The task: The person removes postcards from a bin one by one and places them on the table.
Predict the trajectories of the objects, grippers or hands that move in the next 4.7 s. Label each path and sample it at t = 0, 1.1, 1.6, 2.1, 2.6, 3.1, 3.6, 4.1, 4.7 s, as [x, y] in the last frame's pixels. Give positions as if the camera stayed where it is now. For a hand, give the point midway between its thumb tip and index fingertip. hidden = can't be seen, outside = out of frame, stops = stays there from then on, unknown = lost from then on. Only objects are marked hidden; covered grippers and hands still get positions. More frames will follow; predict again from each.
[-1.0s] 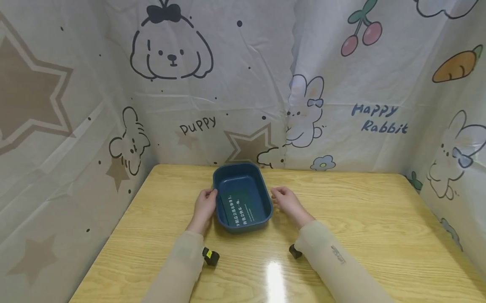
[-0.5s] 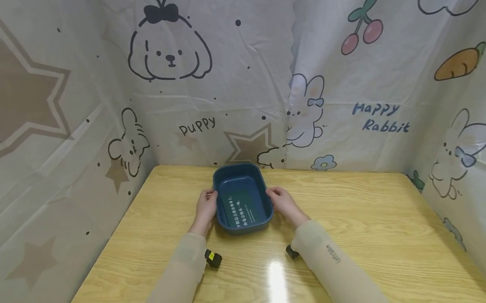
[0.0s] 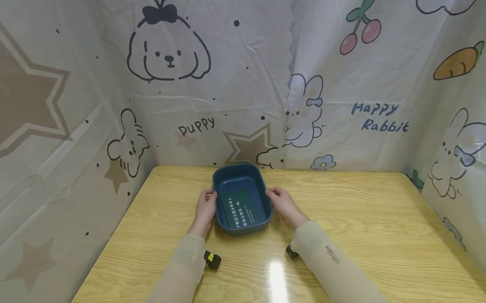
dark blue plastic bin: [241, 199] [248, 207] [250, 211] [254, 213] [256, 217] [260, 220] [262, 224] [264, 227] [265, 229]
green postcard with two long lines of white text: [239, 211] [244, 221] [246, 224] [249, 227] [253, 230] [256, 234] [258, 237] [260, 240] [261, 242]
left hand: [211, 190] [216, 196] [218, 198] [222, 200] [225, 202] [229, 204] [231, 207] stops
right hand: [261, 190] [267, 199] [270, 203] [274, 207] [278, 210] [282, 215] [283, 219] [286, 222] [287, 224]

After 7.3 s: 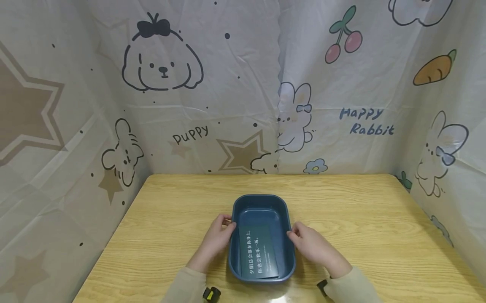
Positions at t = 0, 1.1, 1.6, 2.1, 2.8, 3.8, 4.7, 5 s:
right hand: [284, 231] [280, 218] [283, 222] [283, 223] [270, 222] [257, 231] stops

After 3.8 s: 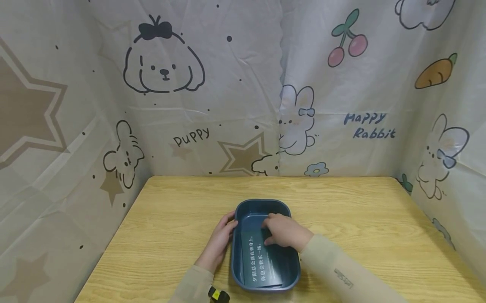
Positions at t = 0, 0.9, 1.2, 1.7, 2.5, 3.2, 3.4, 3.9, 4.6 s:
green postcard with two long lines of white text: [261, 258] [261, 257] [261, 257] [261, 256] [261, 246] [300, 223] [312, 226] [317, 237] [317, 247]
right hand: [258, 233] [259, 235] [259, 236] [259, 233] [261, 216] [299, 195] [309, 200] [313, 211] [312, 220]

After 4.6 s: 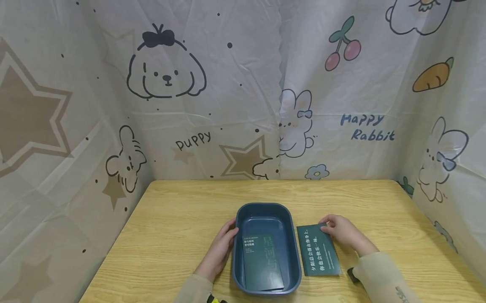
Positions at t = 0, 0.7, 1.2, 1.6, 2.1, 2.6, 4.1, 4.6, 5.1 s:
right hand: [313, 223] [317, 226] [317, 226] [317, 227] [315, 226] [296, 215] [258, 240] stops

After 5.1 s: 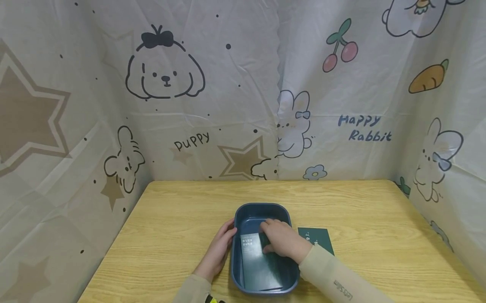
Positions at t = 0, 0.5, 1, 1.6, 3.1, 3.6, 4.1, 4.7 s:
green postcard with small heading and line drawing: [260, 261] [260, 259] [260, 258] [261, 257] [310, 226] [321, 241] [320, 248] [319, 249]
right hand: [256, 240] [256, 235] [256, 233] [257, 231] [308, 199] [316, 214] [315, 221] [314, 223]

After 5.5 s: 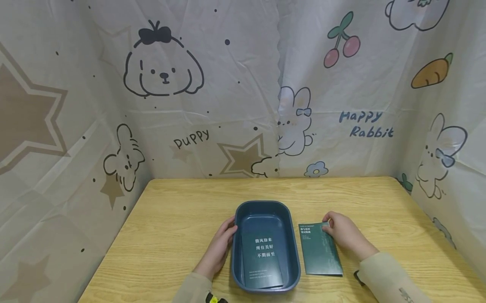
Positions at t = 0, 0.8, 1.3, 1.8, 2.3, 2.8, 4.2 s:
right hand: [314, 223] [315, 224] [315, 224] [315, 226] [316, 227] [308, 224] [260, 237]

